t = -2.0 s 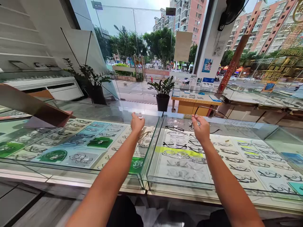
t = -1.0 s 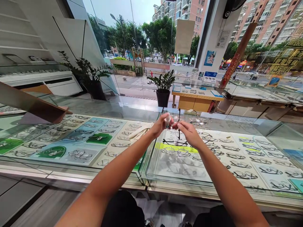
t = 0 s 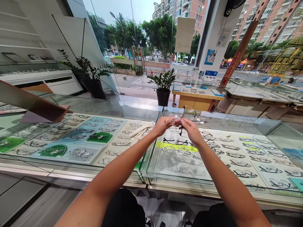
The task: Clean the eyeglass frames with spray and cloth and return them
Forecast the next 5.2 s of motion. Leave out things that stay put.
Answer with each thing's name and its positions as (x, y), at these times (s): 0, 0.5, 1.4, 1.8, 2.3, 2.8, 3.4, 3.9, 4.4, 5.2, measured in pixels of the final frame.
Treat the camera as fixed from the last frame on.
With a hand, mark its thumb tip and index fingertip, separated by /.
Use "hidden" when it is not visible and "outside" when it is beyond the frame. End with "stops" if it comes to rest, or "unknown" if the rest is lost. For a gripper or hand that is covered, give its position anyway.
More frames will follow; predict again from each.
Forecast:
small white spray bottle: (174, 120) (156, 116) (139, 112) (140, 112) stops
beige cleaning cloth: (141, 132) (141, 132) (141, 132) (141, 132) (144, 128) (154, 121) (164, 121) (170, 123) (176, 123) (179, 123)
right hand: (180, 120)/(174, 124) (182, 119)/(176, 122) (181, 119)/(176, 122) (181, 120)/(176, 122) (181, 120)/(176, 123) (180, 120)/(175, 123) (180, 121)/(174, 124) (179, 122)/(173, 127) (177, 124)/(172, 131) (178, 124)/(175, 132)

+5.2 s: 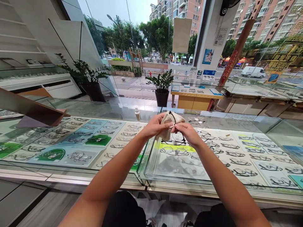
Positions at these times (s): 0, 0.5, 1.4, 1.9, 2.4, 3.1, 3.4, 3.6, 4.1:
beige cleaning cloth: (169, 124) (168, 124) (172, 135) (172, 134) (169, 135) (169, 135) (171, 132) (169, 135) (161, 121)
black-framed eyeglasses: (175, 124) (178, 122) (180, 122) (181, 120) (179, 122) (179, 122) (179, 120) (177, 122) (188, 114)
left hand: (173, 124)/(172, 121) (168, 113)/(167, 119) (180, 124)/(177, 129) (182, 129)/(179, 127) (177, 123)/(181, 125) (177, 124)/(181, 122) (178, 124)/(180, 123) (175, 120)/(176, 126) (159, 106)/(159, 114)
right hand: (174, 125)/(172, 133) (178, 122)/(174, 129) (180, 119)/(172, 119) (180, 118)/(175, 118) (180, 119)/(176, 119) (180, 119)/(176, 119) (178, 121)/(174, 119) (178, 122)/(175, 119) (192, 113)/(188, 111)

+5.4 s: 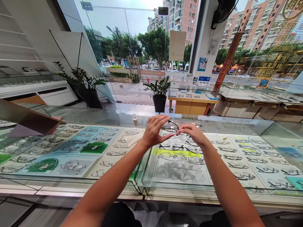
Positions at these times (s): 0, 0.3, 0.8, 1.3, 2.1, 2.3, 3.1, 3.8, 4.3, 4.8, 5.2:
black-framed eyeglasses: (172, 127) (172, 127) (171, 120) (180, 91) (181, 94) stops
left hand: (174, 135)/(171, 118) (173, 134)/(171, 121) (167, 124)/(158, 114) (174, 97)/(161, 87) (172, 99)/(165, 88) (172, 100)/(164, 88) (173, 100)/(165, 89) (172, 102)/(165, 90) stops
right hand: (179, 131)/(178, 135) (179, 131)/(178, 135) (179, 129)/(183, 114) (189, 99)/(193, 89) (189, 101)/(194, 91) (189, 102)/(193, 91) (189, 104)/(192, 93) (191, 103)/(193, 92) stops

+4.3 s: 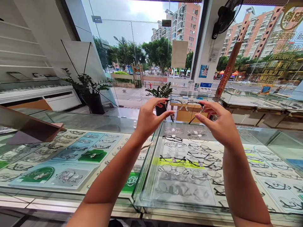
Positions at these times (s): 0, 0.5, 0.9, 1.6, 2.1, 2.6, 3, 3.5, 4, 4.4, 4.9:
black-framed eyeglasses: (185, 107) (185, 106) (185, 106) (185, 106) (184, 104) (182, 100) (180, 101) (181, 105) (181, 106) stops
left hand: (175, 113)/(168, 101) (175, 113)/(168, 101) (174, 112)/(168, 101) (176, 113)/(168, 102) (176, 112)/(168, 100) (172, 109)/(162, 93) (172, 108)/(160, 94) (175, 112)/(163, 97) (172, 112)/(162, 97) (177, 113)/(167, 99) (176, 112)/(166, 99)
right hand: (196, 115)/(198, 103) (197, 115)/(198, 102) (197, 114)/(198, 102) (197, 114)/(198, 103) (197, 113)/(199, 100) (193, 110)/(194, 96) (190, 110)/(192, 98) (198, 104)/(195, 102) (198, 105)/(197, 104) (199, 104)/(197, 105) (199, 103)/(197, 110)

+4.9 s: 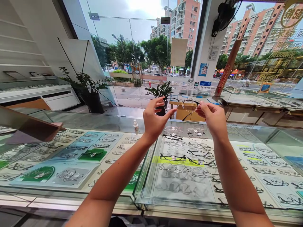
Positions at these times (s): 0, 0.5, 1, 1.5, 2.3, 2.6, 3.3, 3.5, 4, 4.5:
black-framed eyeglasses: (183, 105) (182, 106) (182, 105) (182, 105) (179, 111) (180, 111) (183, 110) (182, 109) (178, 114) (178, 145)
left hand: (177, 110)/(166, 98) (178, 112)/(166, 99) (174, 112)/(162, 97) (175, 112)/(164, 98) (180, 120)/(178, 102) (180, 120)/(177, 101) (176, 112)/(170, 102) (181, 114)/(179, 118) (179, 116)/(176, 118) (176, 144)/(176, 145)
right hand: (200, 101)/(198, 108) (198, 102)/(196, 109) (198, 102)/(197, 105) (200, 101)/(197, 103) (184, 117)/(185, 119) (184, 117)/(184, 119) (184, 114)/(184, 114) (183, 112)/(182, 112) (185, 114)/(183, 118) (188, 111)/(192, 123)

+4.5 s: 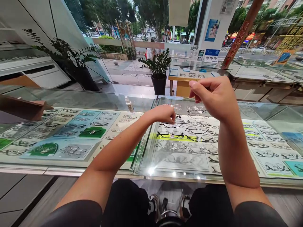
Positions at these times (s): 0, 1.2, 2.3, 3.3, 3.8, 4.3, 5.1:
thin light-colored eyeglasses: hidden (174, 118) (171, 69) (176, 77) (172, 81) (166, 78) (181, 76)
left hand: (172, 123)/(172, 124) (173, 120)/(173, 120) (173, 82)/(171, 84) (173, 87)/(169, 90) (166, 76)/(162, 81) (167, 76)/(163, 81) (146, 64)/(144, 61)
right hand: (186, 81)/(191, 98) (178, 89)/(196, 103) (174, 88)/(178, 93) (179, 88)/(175, 84) (186, 90)/(183, 89) (179, 92)/(178, 93) (178, 85)/(174, 88)

